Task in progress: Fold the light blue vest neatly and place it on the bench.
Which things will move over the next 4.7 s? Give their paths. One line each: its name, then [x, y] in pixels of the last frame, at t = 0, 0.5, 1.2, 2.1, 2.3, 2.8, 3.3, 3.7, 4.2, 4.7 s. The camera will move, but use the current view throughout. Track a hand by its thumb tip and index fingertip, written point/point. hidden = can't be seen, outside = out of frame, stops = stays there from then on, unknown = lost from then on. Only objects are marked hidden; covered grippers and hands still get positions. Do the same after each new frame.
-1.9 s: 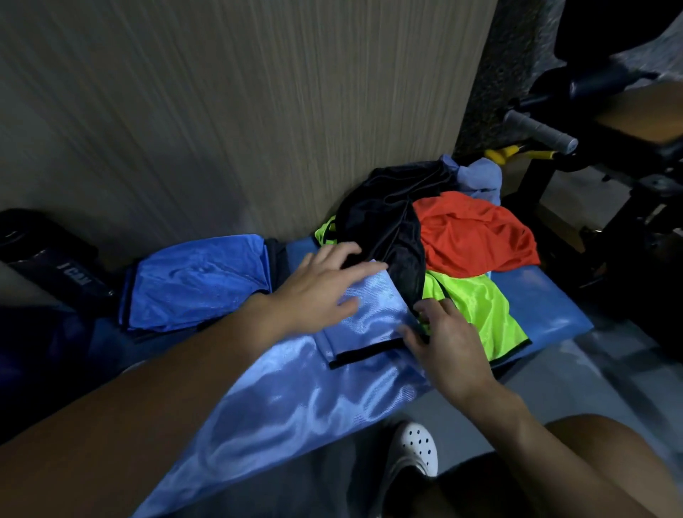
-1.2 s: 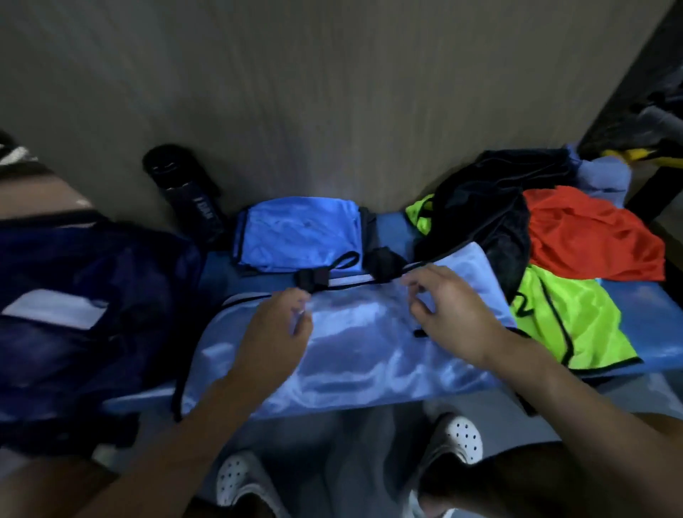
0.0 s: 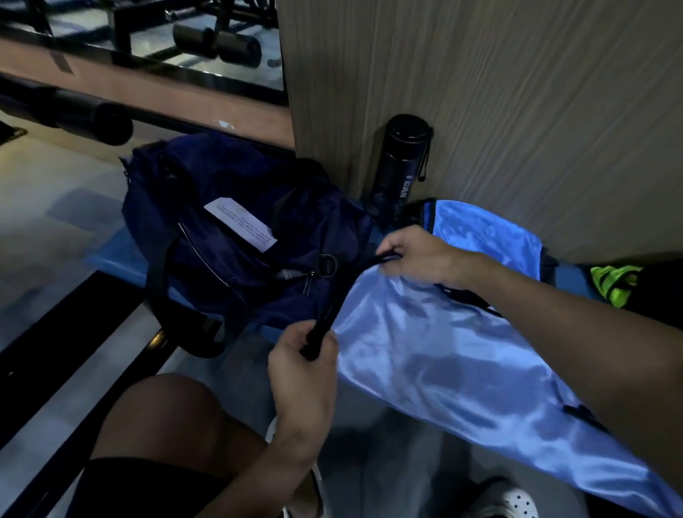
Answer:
light blue vest: [470, 368] [544, 390] [541, 397] [550, 415] [551, 412] [519, 373] [492, 351] [474, 374] [508, 391] [507, 379]
left hand: [329, 332]/[328, 332] [483, 393]/[491, 385] [524, 431]/[504, 388] [645, 382]/[654, 390] [629, 366]/[633, 374] [511, 313]/[521, 320] [436, 292]/[446, 291] [470, 333]/[491, 303] [470, 333]/[461, 309] [460, 338]/[466, 296]
right hand: [384, 269]/[377, 265] [489, 308]/[481, 296] [536, 354]/[533, 336] [664, 450]/[668, 467] [667, 442]/[673, 468] [528, 403]/[555, 428] [463, 380]/[468, 381] [524, 396]/[551, 377] [551, 361]/[586, 339] [572, 363]/[573, 349]

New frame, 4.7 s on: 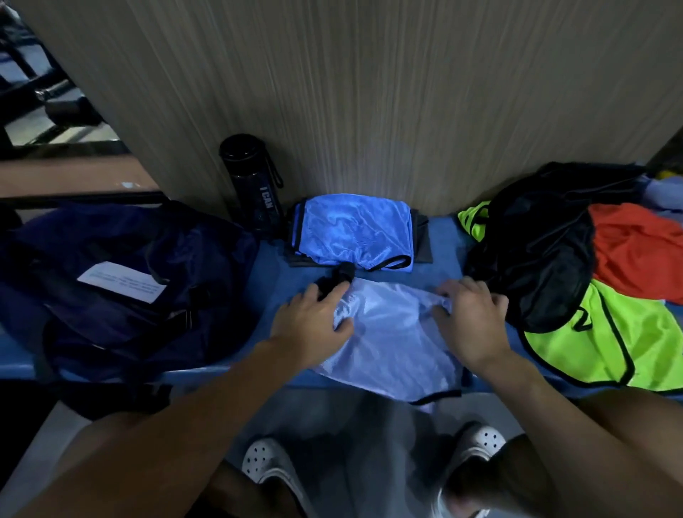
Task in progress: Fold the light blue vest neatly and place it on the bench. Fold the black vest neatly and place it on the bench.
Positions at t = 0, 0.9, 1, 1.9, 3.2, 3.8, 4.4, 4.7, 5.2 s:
light blue vest: [390, 339] [375, 337] [375, 334] [353, 222] [351, 227] stops
black vest: [536, 244] [536, 244] [536, 244] [536, 244] [536, 244] [536, 244] [536, 249] [540, 243] [521, 242]
left hand: [347, 317]/[345, 278] [345, 319]/[333, 291] [340, 314]/[329, 291] [328, 211]/[329, 190] [346, 234]/[338, 204] [464, 223]/[465, 210] [530, 240]/[528, 243] [521, 193]/[525, 197] [530, 32]/[546, 30]
right hand: [439, 304]/[437, 292] [421, 312]/[434, 308] [420, 305]/[438, 296] [384, 215]/[402, 187] [367, 242]/[378, 215] [502, 250]/[522, 223] [571, 258]/[577, 243] [613, 224]/[608, 226] outside

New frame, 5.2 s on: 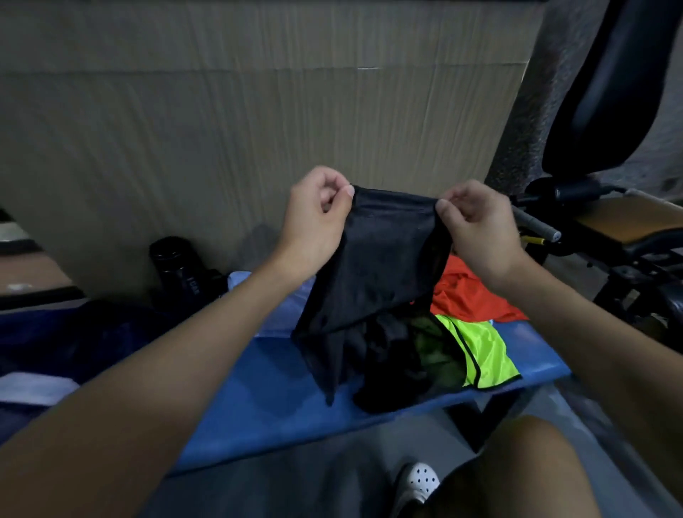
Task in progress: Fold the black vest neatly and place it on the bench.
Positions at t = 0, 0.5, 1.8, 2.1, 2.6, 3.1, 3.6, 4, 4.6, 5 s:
black vest: [376, 299] [329, 405] [399, 389] [384, 399] [428, 430] [426, 409] [443, 432] [426, 436] [407, 417] [401, 432]
left hand: [345, 190]/[348, 193] [322, 216]/[325, 224] [361, 308]/[347, 316] [414, 250]/[405, 261] [431, 250]/[424, 250] [398, 222]/[380, 218] [431, 285]/[435, 278] [422, 225]/[431, 226] [411, 260]/[404, 262] [406, 254]/[382, 272]
right hand: [439, 202]/[440, 203] [346, 274]/[355, 244] [448, 261]/[443, 265] [405, 293]/[400, 272] [452, 271]/[469, 252] [453, 271]/[466, 286] [461, 228]/[466, 246] [426, 331]/[441, 314] [431, 263]/[451, 269] [447, 257]/[449, 279]

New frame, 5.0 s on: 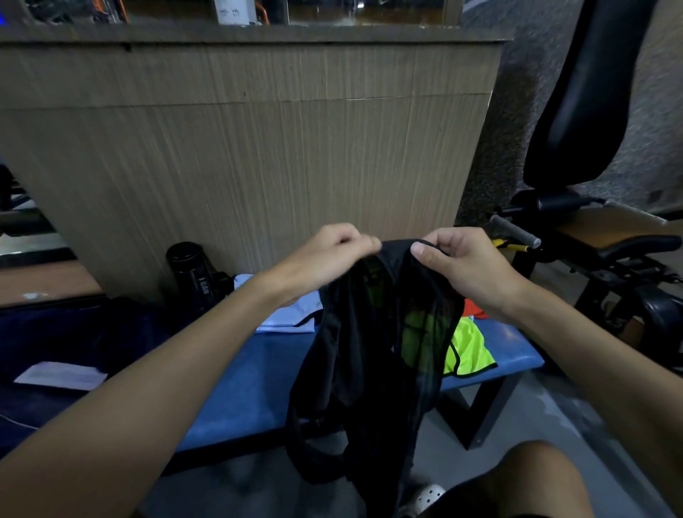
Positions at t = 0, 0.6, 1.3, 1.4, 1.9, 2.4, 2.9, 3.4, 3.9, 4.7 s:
black vest: [374, 368] [383, 375] [384, 377] [391, 376] [385, 383] [369, 381] [405, 369] [402, 377] [394, 374] [420, 359]
left hand: [381, 243]/[363, 256] [371, 242]/[378, 253] [387, 284]/[381, 285] [380, 271]/[382, 278] [386, 256]/[387, 246] [380, 261]/[373, 271] [383, 269]/[387, 272] [398, 257]/[402, 264] [400, 269]/[397, 268] [385, 333]/[369, 343]
right hand: [413, 246]/[415, 263] [411, 295]/[404, 262] [405, 234]/[405, 252] [410, 232]/[408, 242] [432, 256]/[413, 240] [415, 252]/[422, 254] [412, 238]/[439, 245] [418, 258]/[415, 249] [416, 241]/[419, 248] [484, 196]/[486, 208]

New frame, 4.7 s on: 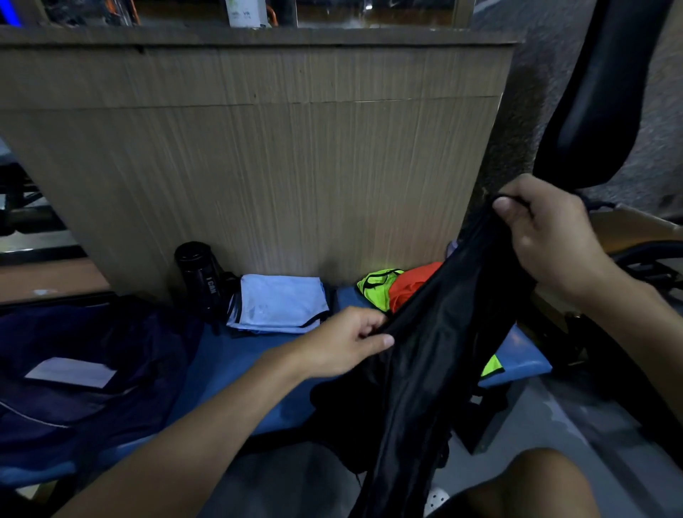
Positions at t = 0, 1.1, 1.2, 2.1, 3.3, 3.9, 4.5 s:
black vest: [427, 363] [387, 364] [391, 363] [361, 385] [383, 365] [379, 375] [368, 376]
left hand: [392, 336]/[376, 346] [375, 296]/[378, 295] [365, 311]/[364, 313] [388, 271]/[363, 258] [355, 267]/[361, 264] [397, 275]/[393, 267] [352, 273]/[385, 272]
right hand: [495, 200]/[496, 212] [414, 270]/[416, 283] [430, 259]/[432, 274] [379, 302]/[377, 313] [406, 254]/[403, 264] [402, 255]/[393, 254] [398, 280]/[400, 285]

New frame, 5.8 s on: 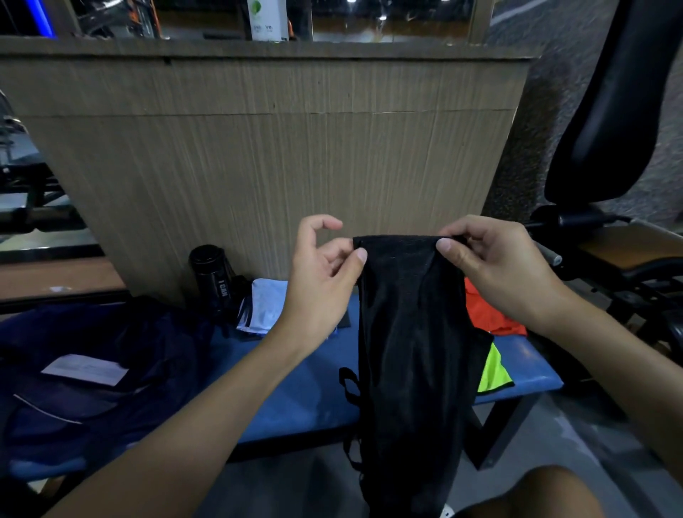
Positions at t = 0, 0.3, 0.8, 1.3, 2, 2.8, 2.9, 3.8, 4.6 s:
black vest: [414, 368] [407, 367] [395, 363] [412, 349] [361, 278] [432, 330] [432, 329] [415, 325] [387, 330]
left hand: [360, 253]/[344, 228] [382, 254]/[368, 235] [377, 268]/[379, 283] [371, 294]/[356, 322] [334, 219]/[335, 230] [440, 281]/[432, 284] [441, 280]/[432, 282] [364, 322]/[363, 308] [301, 394]/[302, 364]
right hand: [437, 240]/[435, 247] [410, 254]/[409, 225] [399, 236]/[417, 244] [408, 208]/[435, 220] [488, 208]/[497, 229] [487, 292]/[508, 278] [489, 292]/[511, 277] [425, 322]/[434, 313] [326, 374]/[323, 364]

